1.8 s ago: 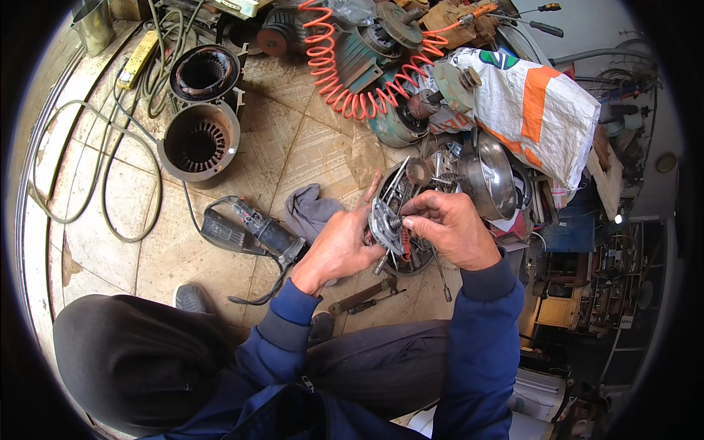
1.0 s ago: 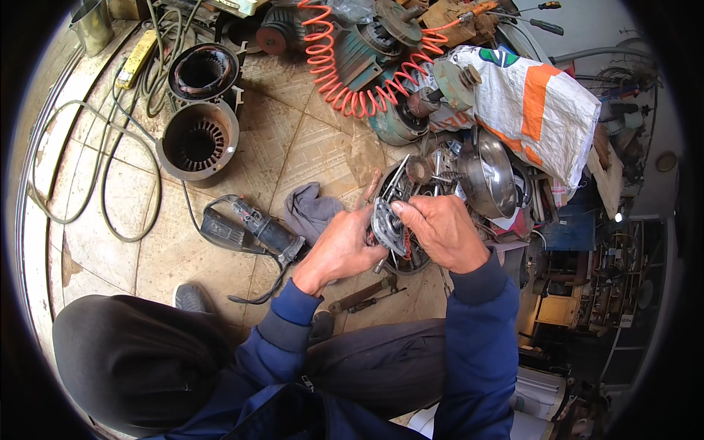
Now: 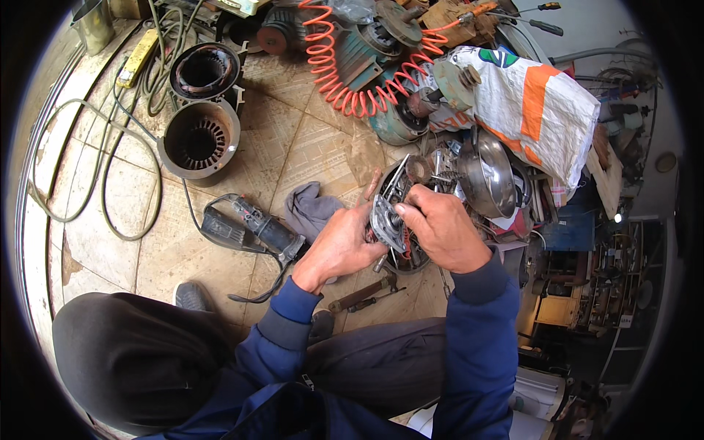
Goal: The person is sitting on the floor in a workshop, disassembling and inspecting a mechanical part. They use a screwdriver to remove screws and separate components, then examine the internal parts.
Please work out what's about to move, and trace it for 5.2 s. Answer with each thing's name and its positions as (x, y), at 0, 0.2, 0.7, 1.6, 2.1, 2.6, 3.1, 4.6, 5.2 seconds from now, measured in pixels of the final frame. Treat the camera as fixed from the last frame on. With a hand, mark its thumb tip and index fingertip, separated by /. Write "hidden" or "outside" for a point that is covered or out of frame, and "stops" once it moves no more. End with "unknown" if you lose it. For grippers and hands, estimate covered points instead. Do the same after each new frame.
motor armature with grey metal end plate: (385, 223) (385, 223) (384, 223) (384, 225) (389, 225) (382, 218) (383, 220) (256, 114) (247, 106)
left hand: (382, 245)/(377, 226) (383, 243)/(376, 224) (381, 246)/(376, 225) (385, 247)/(378, 228) (385, 241)/(384, 209) (382, 242)/(373, 169) (381, 235)/(377, 209) (271, 116)/(249, 110) (262, 108)/(241, 98)
right hand: (397, 207)/(410, 209) (402, 209)/(416, 214) (396, 208)/(416, 214) (396, 208)/(413, 210) (403, 205)/(417, 214) (396, 204)/(410, 211) (393, 204)/(407, 210) outside outside

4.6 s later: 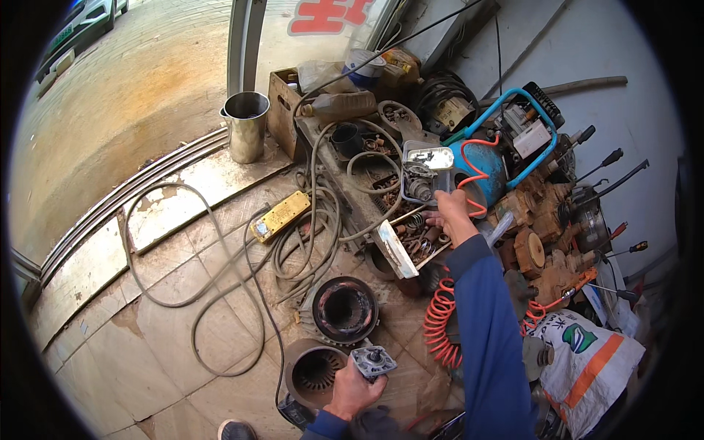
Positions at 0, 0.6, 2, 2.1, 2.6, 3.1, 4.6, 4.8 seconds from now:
motor armature with grey metal end plate: (373, 362) (371, 360) (298, 379) (299, 378) (302, 376) (309, 373) outside outside
clear plastic parts box with white screw tray: (427, 173) (435, 173) (376, 398) (381, 403) stops
cast metal gear housing: (416, 176) (429, 172) (368, 398) (370, 402) (371, 401) (412, 420) outside outside
spindle and gear assembly: (422, 191) (435, 191) (369, 413) (371, 415) (383, 421) (399, 426) hidden hidden
left hand: (385, 371)/(368, 355) (381, 367)/(368, 350) (326, 385)/(322, 385) (325, 383)/(321, 384) (325, 381)/(324, 382) (330, 378)/(324, 375) outside outside
right hand: (435, 191)/(440, 199) (452, 200)/(445, 200) (388, 413)/(394, 408) (393, 409)/(413, 400) (358, 410)/(392, 393) (412, 433)/(428, 409) outside outside

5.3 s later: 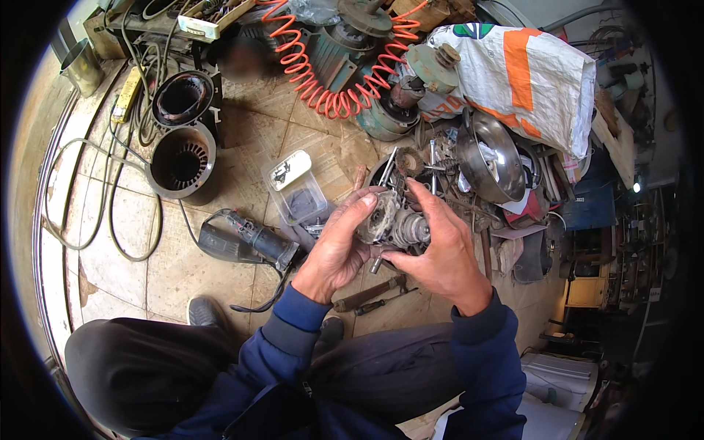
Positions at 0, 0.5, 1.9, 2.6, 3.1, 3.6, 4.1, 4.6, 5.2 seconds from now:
cast metal gear housing: (380, 218) (379, 213) (401, 219) (380, 212) (377, 210) (373, 211) (372, 215) (374, 216) (364, 217)
spindle and gear assembly: (411, 228) (418, 222) (432, 226) (417, 215) (414, 215) (409, 218) (406, 223) (406, 225) (432, 219)
left hand: (369, 195)/(387, 192) (398, 246)/(377, 173) (423, 257)/(385, 175) (404, 238)/(374, 178) (400, 238)/(373, 177) (393, 239)/(375, 181) (388, 236)/(375, 186) (394, 240)/(380, 193) (343, 232)/(353, 185)
right hand: (390, 249)/(412, 181) (402, 245)/(410, 199) (412, 240)/(413, 194) (414, 233)/(422, 191) (417, 227)/(423, 201) (413, 233)/(419, 205) (402, 239)/(405, 202) (406, 244)/(407, 211) (428, 236)/(430, 202)

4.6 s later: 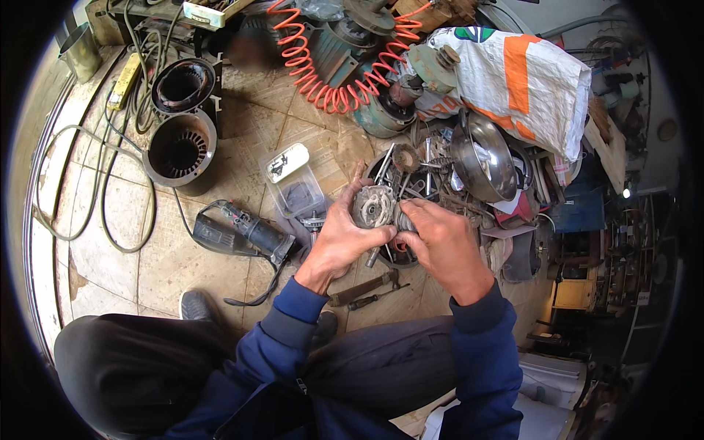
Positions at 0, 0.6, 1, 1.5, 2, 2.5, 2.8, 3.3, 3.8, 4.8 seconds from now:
cast metal gear housing: (374, 209) (363, 210) (358, 211) (352, 214) (281, 165) (241, 151) (214, 151) (219, 149) stops
spindle and gear assembly: (405, 219) (429, 213) (420, 213) (415, 213) (345, 251) (321, 204) (327, 148) (329, 159) (295, 182) (295, 194)
left hand: (393, 233)/(379, 187) (344, 224)/(353, 178) (335, 227)/(352, 178) (322, 229)/(349, 177) (258, 186)/(265, 145) (220, 173)/(225, 138) (193, 174)/(201, 134) (200, 167)/(203, 133) stops
right hand: (404, 237)/(407, 205) (427, 230)/(429, 197) (422, 231)/(421, 198) (420, 232)/(420, 196) (348, 263)/(348, 243) (319, 211)/(327, 201) (322, 150)/(335, 146) (325, 164)/(339, 161) (292, 191)/(307, 186) (306, 206)/(307, 195)

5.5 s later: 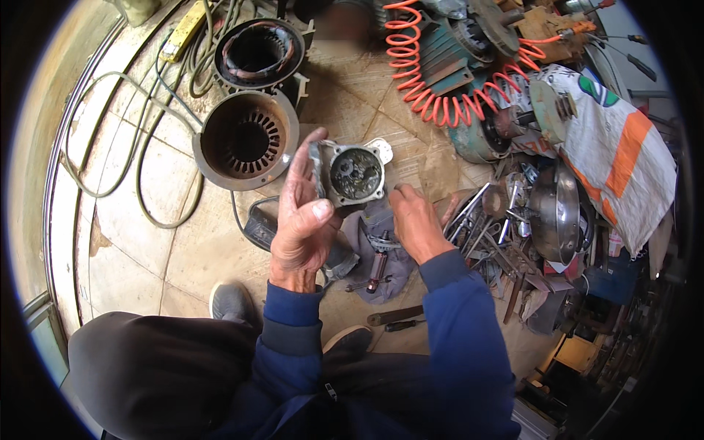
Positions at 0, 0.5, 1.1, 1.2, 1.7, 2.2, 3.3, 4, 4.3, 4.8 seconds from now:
cast metal gear housing: (352, 174) (466, 269) (478, 291) (477, 291) (470, 283) (487, 271) (360, 204) (344, 198) (337, 194) (346, 198)
left hand: (326, 203)/(323, 134) (442, 289)/(462, 216) (455, 309)/(479, 242) unknown
right hand: (403, 211)/(396, 203) (460, 308)/(507, 252) (473, 309)/(504, 276) (471, 308)/(503, 276) (467, 302)/(500, 269) (472, 294)/(516, 260) (507, 281)/(510, 275) (457, 289)/(457, 280) (458, 286)/(456, 281) (446, 322)/(447, 315)

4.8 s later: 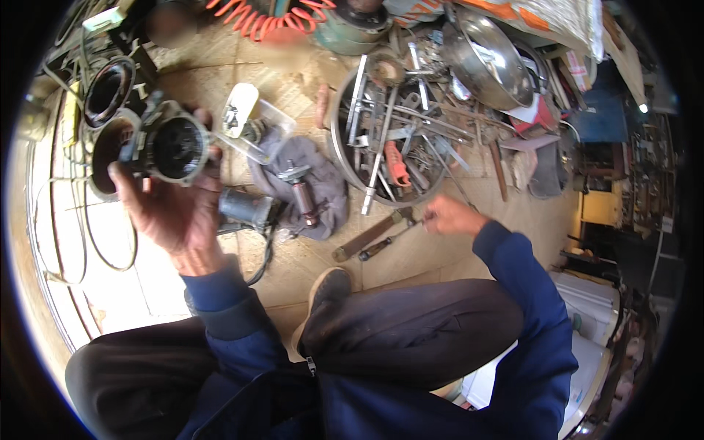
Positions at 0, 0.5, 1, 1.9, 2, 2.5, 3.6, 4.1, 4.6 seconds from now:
cast metal gear housing: (173, 145) (284, 163) (323, 149) (277, 166) (288, 167) (241, 163) (337, 157) (347, 161) (353, 162)
screwdriver with black and yellow handle: (387, 242) (390, 248) (603, 207) (608, 131) (591, 127) (511, 113) (601, 209) (516, 303) (378, 355)
left hand: (114, 176)/(154, 108) (213, 127)/(309, 107) (253, 114)/(336, 101) (264, 223)/(306, 104) (269, 238)/(322, 113) (224, 224)/(278, 114) (374, 201)/(344, 107) (376, 207)/(348, 112) (385, 209)/(363, 118)
right hand: (426, 229)/(424, 222) (402, 251)/(401, 248) (562, 199)/(565, 194) (571, 113)/(561, 114) (556, 118)/(547, 114) (475, 121)/(474, 125) (529, 149)/(521, 146) (413, 190)/(449, 173) (336, 235)/(384, 210)

